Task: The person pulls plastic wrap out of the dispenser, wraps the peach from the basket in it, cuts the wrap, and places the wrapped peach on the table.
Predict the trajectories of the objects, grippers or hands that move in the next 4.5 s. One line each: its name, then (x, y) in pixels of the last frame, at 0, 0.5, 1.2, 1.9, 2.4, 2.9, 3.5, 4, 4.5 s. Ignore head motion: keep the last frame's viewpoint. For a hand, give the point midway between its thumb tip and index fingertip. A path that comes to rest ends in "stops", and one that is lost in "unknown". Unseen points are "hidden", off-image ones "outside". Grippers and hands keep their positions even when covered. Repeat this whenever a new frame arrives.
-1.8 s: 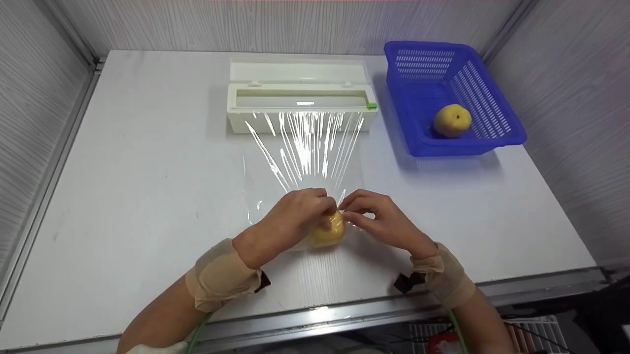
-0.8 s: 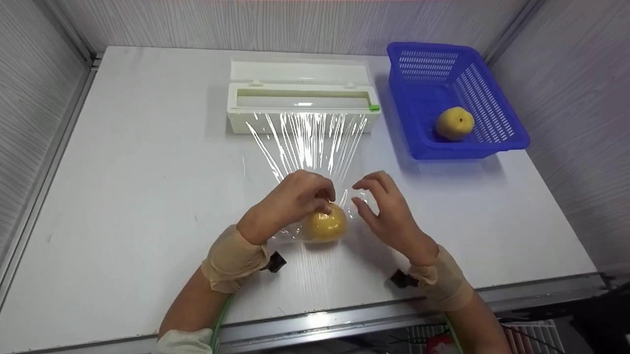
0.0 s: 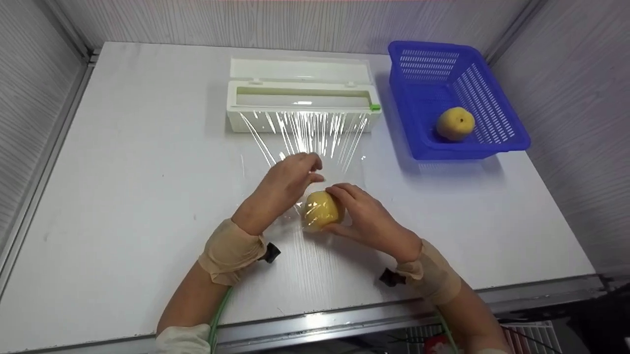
yellow peach with a red blush: (323, 210) (325, 203) (324, 194) (321, 188) (319, 185) (320, 182) (320, 181) (318, 171) (316, 164)
clear plastic wrap sheet: (305, 152) (304, 156) (303, 152) (303, 150) (302, 147) (303, 142) (303, 141) (303, 136) (304, 131)
left hand: (319, 170) (323, 202) (321, 191) (316, 179) (315, 174) (317, 175) (319, 174) (315, 162) (315, 146)
right hand: (320, 206) (317, 198) (315, 186) (313, 179) (313, 175) (311, 169) (312, 159) (318, 162) (316, 157)

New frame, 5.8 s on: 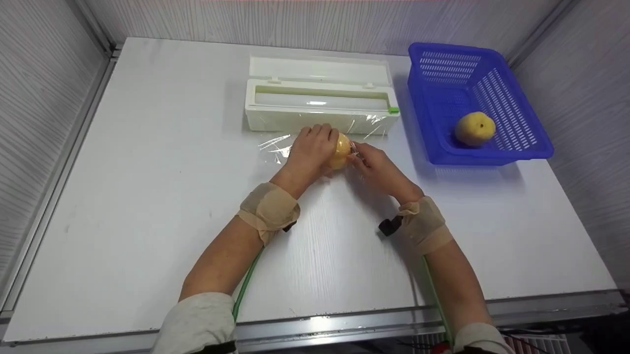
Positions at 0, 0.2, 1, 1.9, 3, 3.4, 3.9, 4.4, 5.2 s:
left hand: (327, 145) (327, 141) (330, 137) (334, 139) (386, 108) (393, 103) (386, 98) (384, 103) (381, 103)
right hand: (342, 147) (348, 148) (360, 152) (390, 107) (381, 113) (382, 117) (383, 118) (383, 118) (383, 112)

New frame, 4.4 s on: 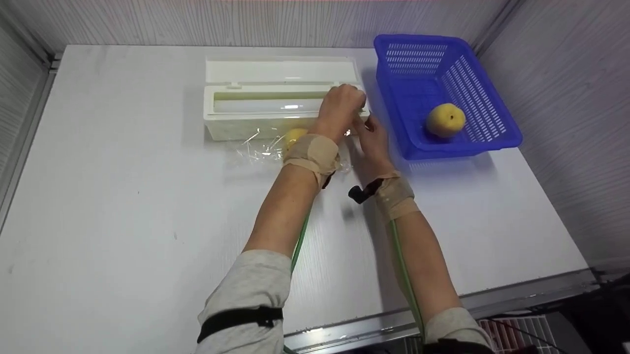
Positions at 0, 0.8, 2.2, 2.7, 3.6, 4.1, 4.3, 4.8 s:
green slide cutter: hidden hidden (297, 112) (286, 112) (249, 113) (241, 114) (230, 114) (211, 114)
left hand: (352, 102) (349, 102) (296, 107) (284, 107) (248, 108) (238, 107) (227, 107) (207, 106)

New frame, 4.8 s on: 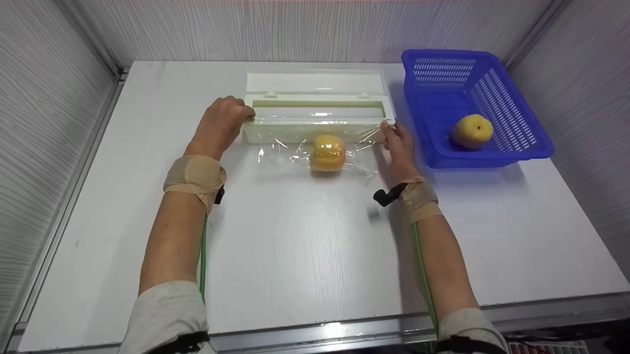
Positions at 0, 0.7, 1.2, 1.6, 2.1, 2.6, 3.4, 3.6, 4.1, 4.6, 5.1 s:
yellow peach with a red blush: (328, 153) (328, 153) (331, 152) (332, 154) (332, 158) (330, 160) (321, 178) (321, 184) (322, 183) (329, 182) (339, 176)
clear plastic wrap sheet: (318, 150) (318, 150) (341, 156) (341, 155) (339, 157) (337, 156) (309, 179) (308, 187) (308, 185) (327, 181) (338, 172)
left hand: (247, 111) (252, 104) (335, 146) (333, 146) (331, 157) (327, 156) (326, 165) (323, 167) (322, 162) (324, 183) (333, 173)
right hand: (383, 116) (381, 116) (383, 116) (380, 117) (380, 118) (386, 119) (322, 175) (318, 178) (319, 177) (321, 174) (331, 166)

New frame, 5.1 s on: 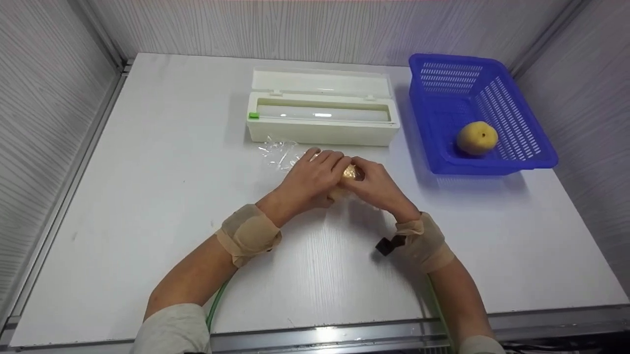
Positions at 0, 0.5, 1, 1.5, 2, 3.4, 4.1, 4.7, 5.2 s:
yellow peach with a red blush: (343, 178) (349, 174) (346, 169) (345, 161) (346, 157) (359, 161) (357, 163) (352, 161) (335, 142)
clear plastic wrap sheet: (345, 174) (349, 172) (349, 169) (351, 161) (353, 157) (361, 163) (356, 168) (352, 164) (344, 154)
left hand: (336, 175) (346, 170) (344, 164) (345, 157) (349, 151) (365, 152) (366, 157) (359, 153) (343, 132)
right hand: (334, 168) (343, 162) (350, 147) (354, 139) (361, 130) (368, 130) (356, 134) (363, 131) (342, 164)

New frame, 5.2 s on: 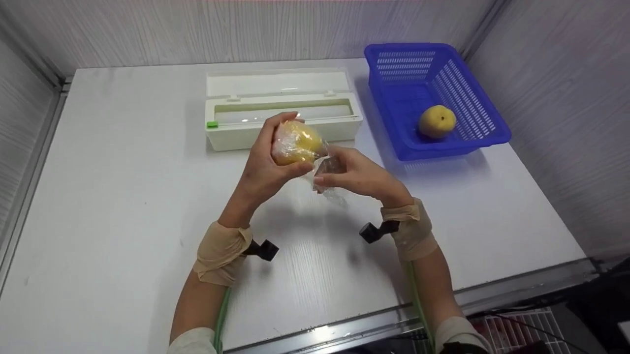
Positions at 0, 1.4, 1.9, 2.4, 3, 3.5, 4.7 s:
yellow peach with a red blush: (296, 145) (293, 147) (300, 153) (302, 159) (307, 158) (309, 162) (297, 161)
clear plastic wrap sheet: (308, 155) (296, 151) (300, 154) (302, 160) (307, 158) (307, 161) (298, 162)
left hand: (303, 133) (293, 137) (302, 140) (307, 152) (302, 140) (308, 146) (294, 139)
right hand: (308, 165) (308, 148) (306, 149) (304, 151) (311, 137) (305, 144) (301, 145)

